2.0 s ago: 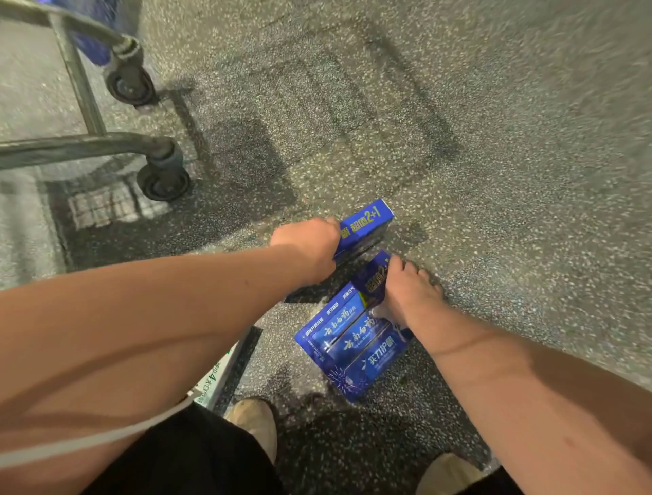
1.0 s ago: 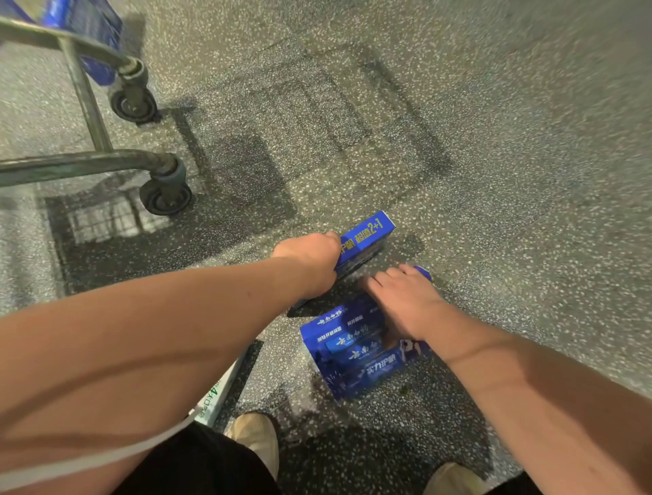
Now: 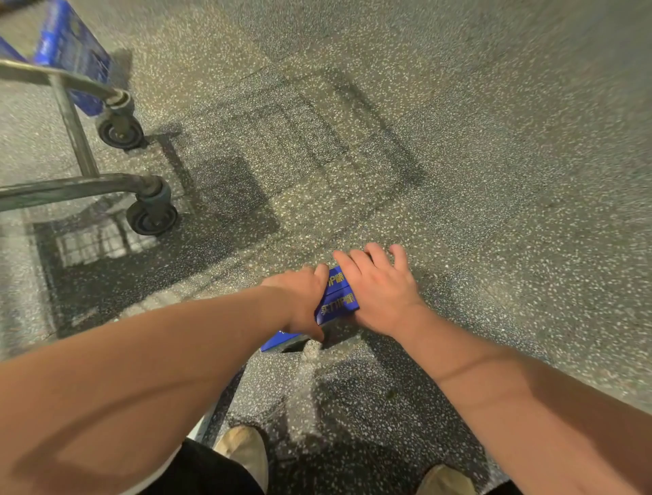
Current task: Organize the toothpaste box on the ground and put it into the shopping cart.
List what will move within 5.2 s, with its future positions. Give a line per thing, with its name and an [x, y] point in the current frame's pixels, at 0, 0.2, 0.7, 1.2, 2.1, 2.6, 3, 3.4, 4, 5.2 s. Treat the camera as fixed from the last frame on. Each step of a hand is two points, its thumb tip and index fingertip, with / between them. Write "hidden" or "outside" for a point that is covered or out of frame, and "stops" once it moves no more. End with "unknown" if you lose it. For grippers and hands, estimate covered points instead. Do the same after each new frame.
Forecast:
blue toothpaste box: [331, 280] [332, 276] [320, 284] [312, 214] hidden hidden hidden hidden hidden outside
blue toothpaste box: [334, 306] [331, 305] [323, 306] [307, 271] hidden hidden hidden hidden hidden outside
left hand: [325, 340]/[317, 285] [313, 330]/[315, 284] [311, 325]/[299, 282] [233, 259]/[262, 178] unknown
right hand: [349, 313]/[347, 253] [348, 305]/[344, 262] [344, 303]/[330, 271] [347, 228]/[357, 196] unknown

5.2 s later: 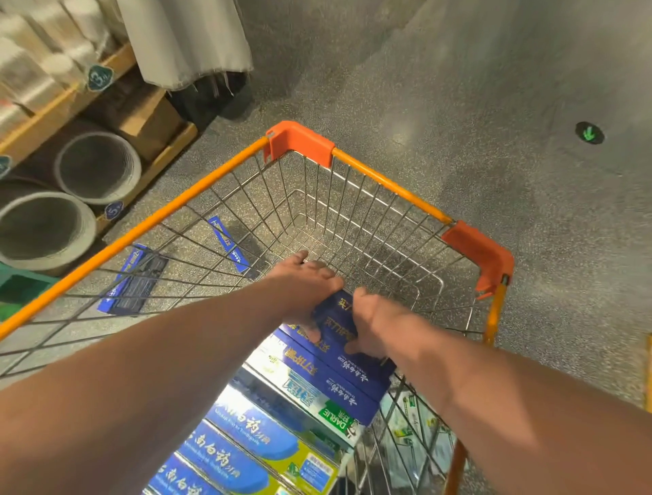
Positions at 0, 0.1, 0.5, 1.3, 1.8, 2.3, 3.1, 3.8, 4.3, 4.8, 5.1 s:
blue toothpaste box: [343, 304] [344, 304] [345, 302] [356, 308] stops
pale green Darlie toothpaste box: [404, 434] [404, 434] [404, 434] [404, 434] [404, 434] [404, 434] [408, 443] [406, 441] [403, 441] [414, 438] [418, 440]
left hand: [320, 344]/[337, 282] [320, 342]/[344, 277] [329, 348]/[344, 271] unknown
right hand: [341, 347]/[366, 301] [340, 344]/[368, 300] [345, 334]/[367, 285] unknown

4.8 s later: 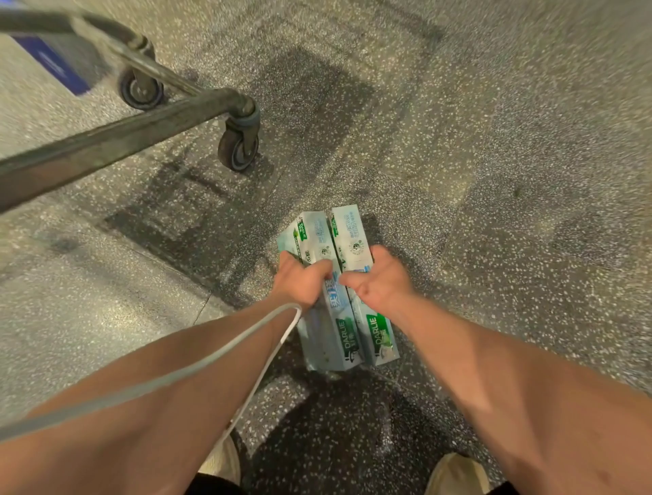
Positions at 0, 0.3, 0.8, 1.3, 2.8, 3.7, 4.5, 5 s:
pale green Darlie toothpaste box: [320, 291] [326, 292] [324, 296] [342, 289] hidden hidden hidden hidden
pale green Darlie toothpaste box: [363, 285] [356, 286] [351, 279] [357, 271] hidden hidden hidden hidden
left hand: [334, 273]/[304, 265] [337, 259]/[309, 252] [320, 271]/[371, 231] [318, 269]/[359, 235] unknown
right hand: [338, 277]/[356, 257] [337, 291]/[342, 262] [346, 296]/[374, 267] [374, 290]/[374, 269] unknown

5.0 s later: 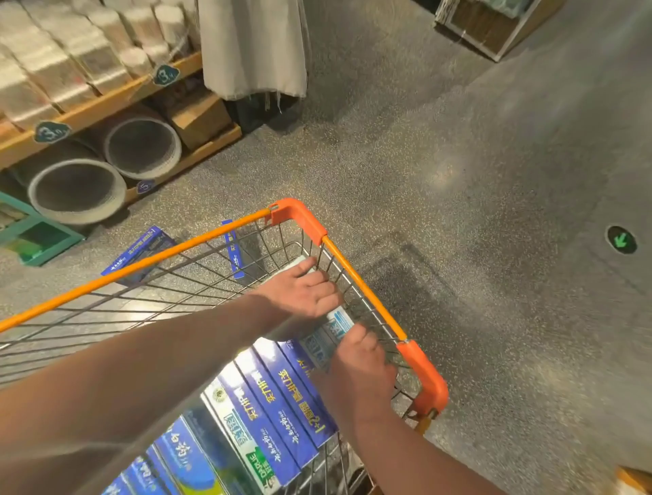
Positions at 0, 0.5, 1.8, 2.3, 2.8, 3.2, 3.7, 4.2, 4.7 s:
left hand: [323, 306]/[327, 299] [310, 361]/[332, 298] [322, 338]/[329, 307] [314, 344]/[302, 321] outside/[279, 432] outside [556, 432]/[465, 366] [426, 41]/[367, 44] outside/[244, 16]
right hand: [314, 387]/[349, 350] [323, 366]/[351, 326] [335, 392]/[342, 364] [326, 388]/[340, 369] outside outside outside/[641, 375] outside outside

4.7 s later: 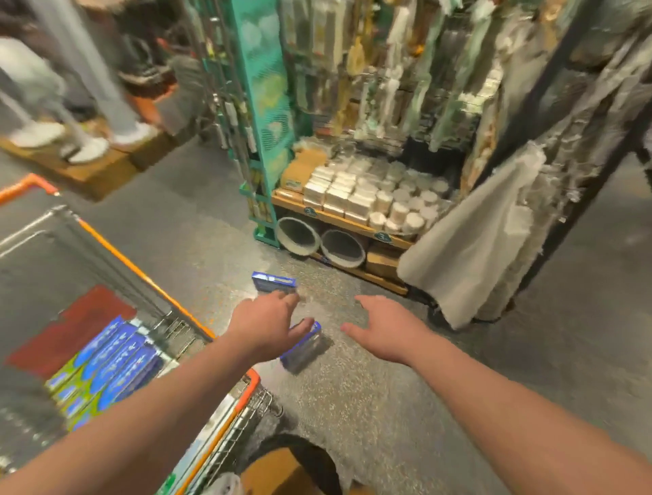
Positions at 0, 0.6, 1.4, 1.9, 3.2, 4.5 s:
blue toothpaste box: [303, 346] [303, 346] [303, 346] [296, 338] [290, 318] [258, 218]
blue toothpaste box: [275, 284] [275, 284] [275, 284] [271, 282] [287, 315] [245, 223]
left hand: [315, 320]/[296, 303] [287, 240]/[270, 247] [304, 304]/[292, 311] [299, 347]/[298, 342] [290, 324]/[278, 313] [249, 238]/[233, 227]
right hand: [342, 324]/[357, 295] [291, 224]/[295, 213] [280, 272]/[281, 266] [276, 288]/[276, 277] [305, 317]/[286, 305] [274, 214]/[257, 205]

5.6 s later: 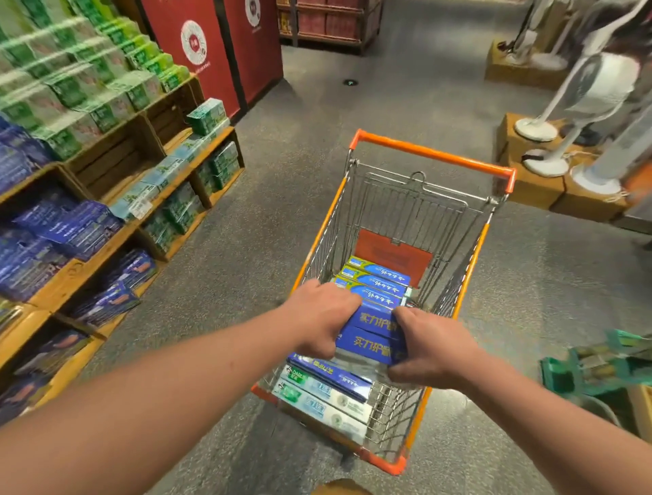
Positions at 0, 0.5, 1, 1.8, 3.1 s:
blue toothpaste box: [363, 345] [307, 305] [302, 294] [323, 345] [318, 372]
blue toothpaste box: [371, 319] [325, 293] [322, 292] [323, 363] [311, 391]
left hand: [336, 338]/[348, 313] [301, 297]/[316, 278] [299, 280]/[330, 270] [348, 340]/[348, 369] [339, 383]/[317, 422]
right hand: [390, 369]/[402, 334] [310, 331]/[335, 316] [288, 310]/[317, 312] [308, 331]/[306, 368] [314, 353]/[296, 392]

